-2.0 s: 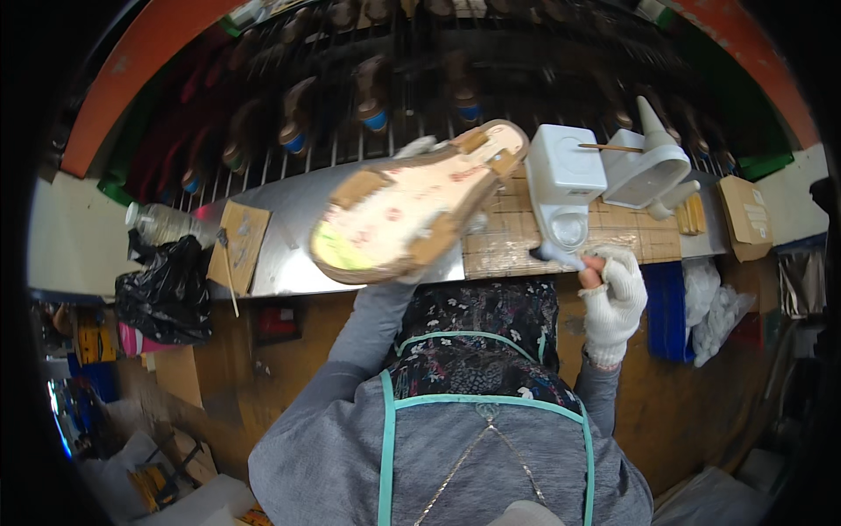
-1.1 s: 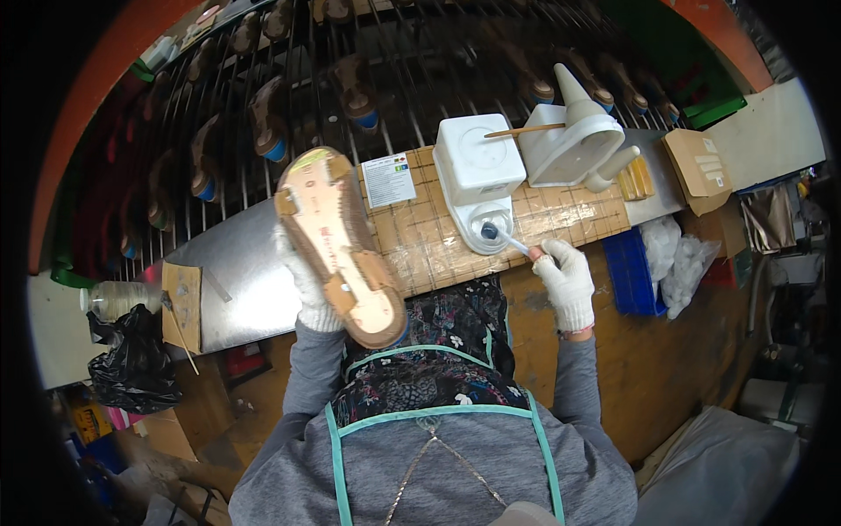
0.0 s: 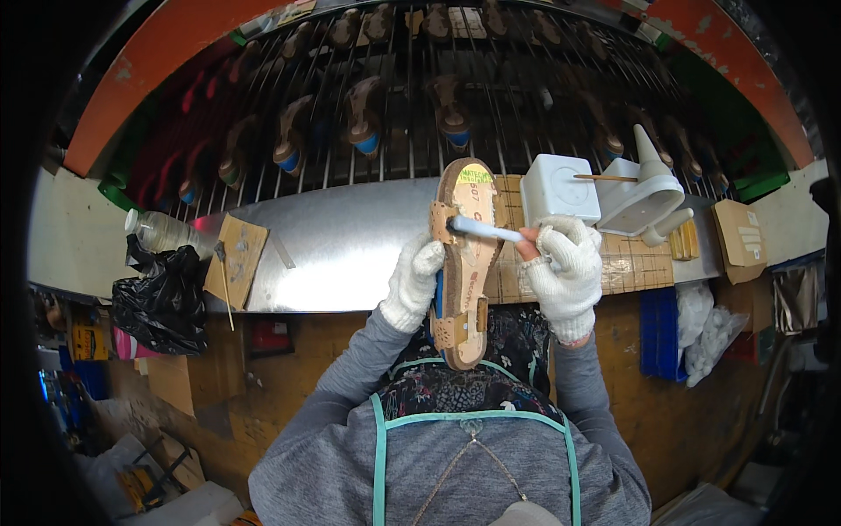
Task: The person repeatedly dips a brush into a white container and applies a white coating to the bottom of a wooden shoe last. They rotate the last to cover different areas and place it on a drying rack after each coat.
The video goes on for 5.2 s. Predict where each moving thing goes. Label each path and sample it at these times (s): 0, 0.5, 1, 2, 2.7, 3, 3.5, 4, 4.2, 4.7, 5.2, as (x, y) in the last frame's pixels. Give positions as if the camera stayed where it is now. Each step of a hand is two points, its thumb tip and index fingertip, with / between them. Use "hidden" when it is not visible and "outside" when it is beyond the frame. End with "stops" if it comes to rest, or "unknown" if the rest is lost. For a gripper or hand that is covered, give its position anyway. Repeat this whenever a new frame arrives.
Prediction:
white-handled glue brush: (486, 230) (500, 246) (497, 223) (496, 280) (490, 291) (481, 293) (482, 294) (470, 324) (480, 304) (493, 311) (488, 299)
tan sandal on blue last, green sticker: (464, 263) (469, 255) (467, 255) (466, 223) (432, 213) (433, 214) (456, 219) (459, 224) stops
left hand: (427, 245)/(460, 233) (432, 207)/(470, 208) (438, 213)/(471, 211) (434, 166)/(469, 170) (394, 169)/(428, 161) (392, 169)/(427, 160) (412, 152)/(453, 157) (400, 169)/(457, 166) (405, 170)/(461, 169) (399, 168)/(456, 167) (426, 172)/(462, 173)
right hand: (522, 249)/(527, 239) (528, 266)/(540, 260) (531, 249)/(539, 237) (525, 291)/(536, 287) (514, 304)/(524, 301) (512, 306)/(523, 299) (512, 307)/(526, 296) (507, 315)/(517, 308) (512, 308)/(523, 298) (518, 316)/(532, 310) (519, 305)/(530, 300)

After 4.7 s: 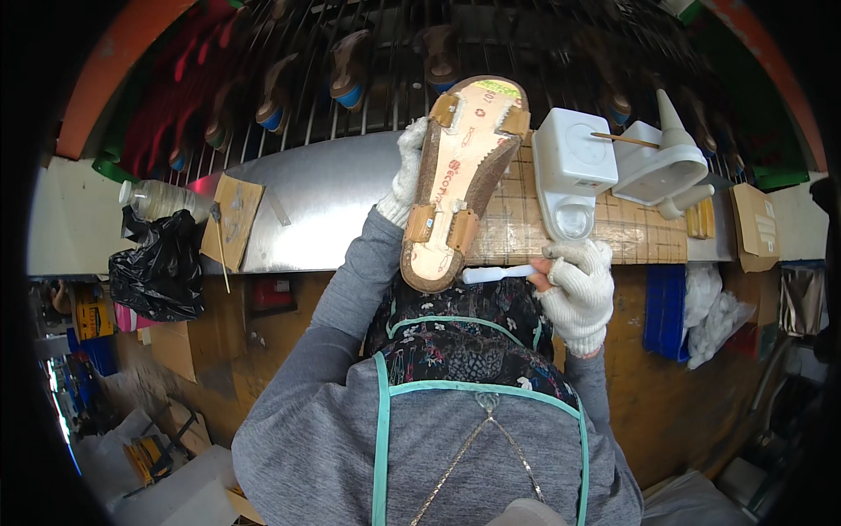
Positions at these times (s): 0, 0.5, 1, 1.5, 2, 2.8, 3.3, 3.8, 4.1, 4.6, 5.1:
white-handled glue brush: (498, 274) (493, 261) (493, 212) (506, 188) (491, 182) (531, 253) (536, 254) (598, 31) (614, 76) (607, 67) (633, 33)
tan sandal on blue last, green sticker: (460, 181) (462, 183) (456, 179) (466, 177) (446, 175) (514, 88) (414, 57) stops
tan sandal on blue last, yellow sticker: hidden hidden hidden hidden (664, 95) (664, 95) (664, 95) (664, 95) (664, 95) (592, 74) (562, 62)
left hand: (401, 118)/(464, 119) (428, 121)/(470, 124) (425, 132)/(456, 129) (428, 138)/(470, 136) (395, 136)/(440, 126) (469, 84)/(519, 97) (456, 80)/(496, 94) (441, 91)/(488, 96) (447, 86)/(490, 88) (450, 89)/(493, 91) (423, 74)/(484, 84)
right hand: (525, 280)/(540, 275) (526, 269)/(539, 264) (522, 240)/(535, 239) (537, 212)/(548, 206) (524, 207)/(536, 204) (536, 266)/(507, 267) (545, 266)/(512, 271) (606, 49)/(603, 75) (595, 104)/(615, 102) (596, 97)/(617, 85) (607, 59)/(617, 69)

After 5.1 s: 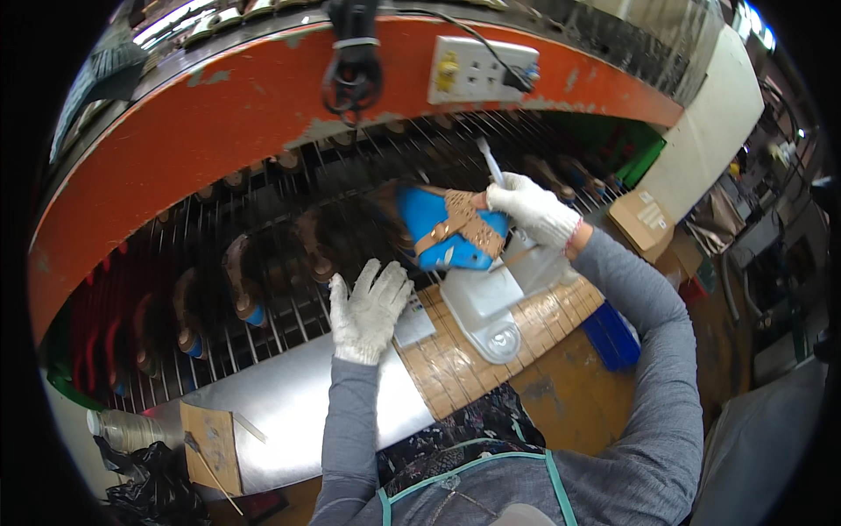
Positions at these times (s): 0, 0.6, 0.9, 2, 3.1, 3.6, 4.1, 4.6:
white-handled glue brush: (490, 162) (525, 338) (516, 333) (495, 334) (458, 354) (464, 376) (452, 341) (459, 367)
tan sandal on blue last, yellow sticker: (447, 227) (382, 452) (374, 457) (454, 387) (446, 405) (444, 387) (444, 382) (447, 378)
left hand: (337, 279)/(385, 262) (314, 506)/(294, 411) (368, 451)/(291, 418) (391, 365)/(380, 319) (403, 385)/(367, 330) (389, 367)/(345, 323) (391, 367)/(357, 322) (398, 355)/(388, 340)
right hand: (478, 201)/(486, 199) (547, 349)/(548, 344) (536, 339)/(537, 339) (519, 346)/(519, 331) (485, 351)/(483, 338) (491, 378)/(489, 368) (489, 348)/(493, 341) (484, 372)/(488, 360)

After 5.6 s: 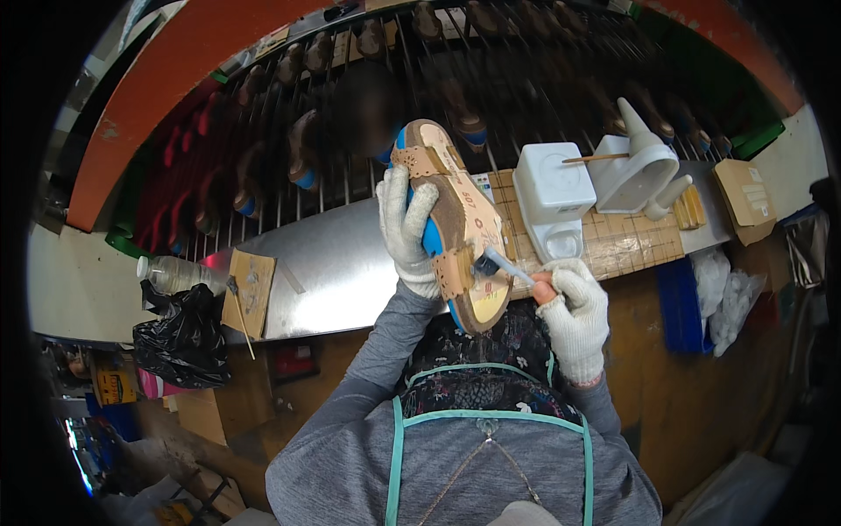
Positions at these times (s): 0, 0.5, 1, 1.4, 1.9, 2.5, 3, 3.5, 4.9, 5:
white-handled glue brush: (507, 266) (497, 256) (499, 269) (501, 245) (500, 258) (485, 279) (499, 274) (496, 276) (579, 256) (578, 255)
tan sandal on blue last, yellow sticker: (453, 226) (454, 232) (452, 224) (460, 223) (456, 216) (444, 217) (448, 212) (444, 220) (398, 263) (401, 268)
left hand: (470, 221)/(434, 190) (464, 220)/(435, 194) (464, 213)/(433, 184) (473, 214)/(439, 183) (463, 203)/(431, 172) (443, 200)/(415, 174) (458, 209)/(419, 165) (435, 207)/(419, 161) (321, 243)/(387, 196) (328, 243)/(392, 202)
right hand: (533, 289)/(537, 285) (523, 282)/(531, 277) (527, 281)/(535, 275) (533, 265)/(538, 256) (531, 280)/(535, 275) (518, 293)/(527, 288) (527, 291)/(538, 284) (524, 294)/(534, 281) (599, 279)/(603, 276) (598, 277)/(602, 273)

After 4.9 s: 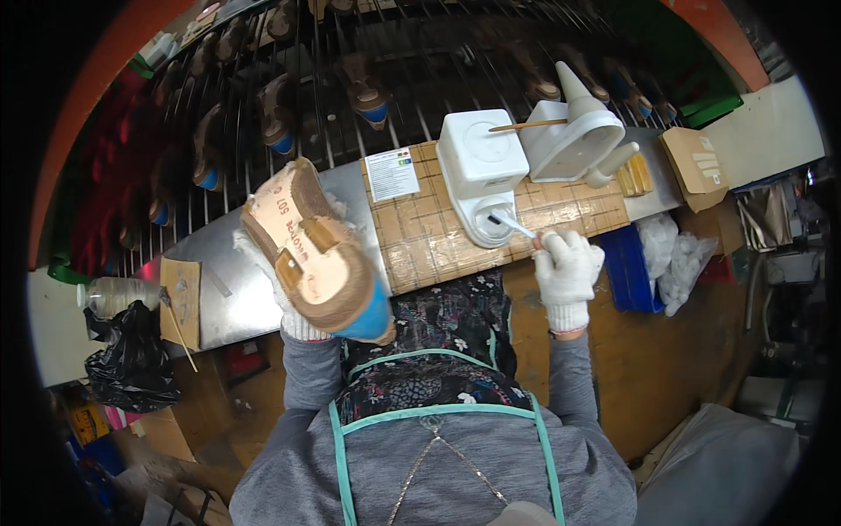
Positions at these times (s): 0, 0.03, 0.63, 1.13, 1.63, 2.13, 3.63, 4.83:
white-handled glue brush: (514, 225) (512, 223) (503, 227) (429, 216) (411, 192) (426, 196) (415, 222) (406, 247)
tan sandal on blue last, yellow sticker: (313, 252) (318, 256) (354, 242) (404, 238) (394, 245) (399, 238) (389, 227) (350, 222)
left hand: (232, 241)/(296, 180) (240, 240)/(303, 185) (288, 222)/(342, 189) (364, 223)/(392, 197) (358, 240)/(382, 200) (345, 195)/(390, 178) (339, 180)/(378, 165) (290, 180)/(333, 152)
right hand: (536, 248)/(541, 244) (535, 245)/(540, 241) (529, 243)/(530, 244) (459, 241)/(471, 230) (448, 212)/(457, 203) (459, 215)/(469, 205) (451, 238)/(458, 226) (443, 256)/(447, 246)

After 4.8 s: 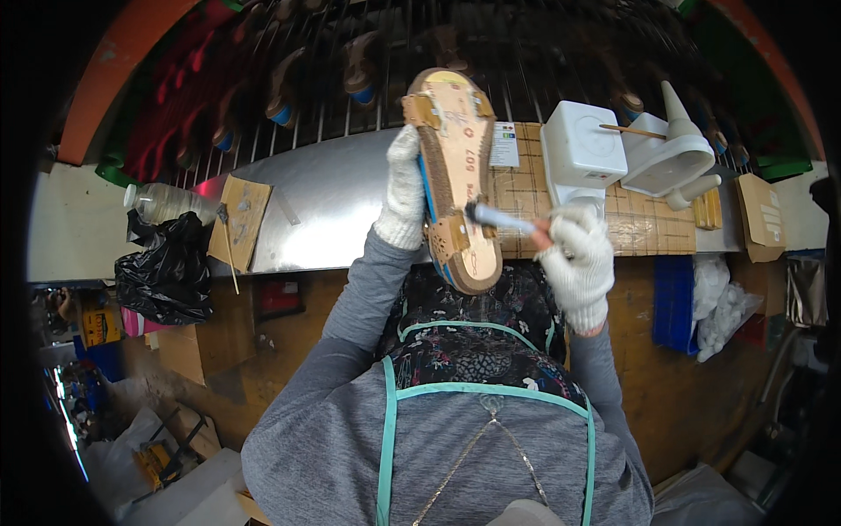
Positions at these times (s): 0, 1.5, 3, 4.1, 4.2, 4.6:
white-handled glue brush: (502, 218) (483, 270) (493, 255) (515, 166) (503, 223) (575, 241)
tan sandal on blue last, yellow sticker: (453, 180) (467, 174) (484, 188) (465, 197) (459, 192) (477, 129)
left hand: (407, 122)/(448, 110) (406, 111)/(456, 107) (432, 126)/(480, 123) (421, 150)/(469, 145) (415, 145)/(471, 143) (467, 95)/(497, 106)
right hand: (535, 236)/(542, 228) (523, 280)/(531, 265) (531, 267)/(539, 261) (555, 195)/(563, 193) (546, 227)/(548, 224) (573, 256)/(551, 251)

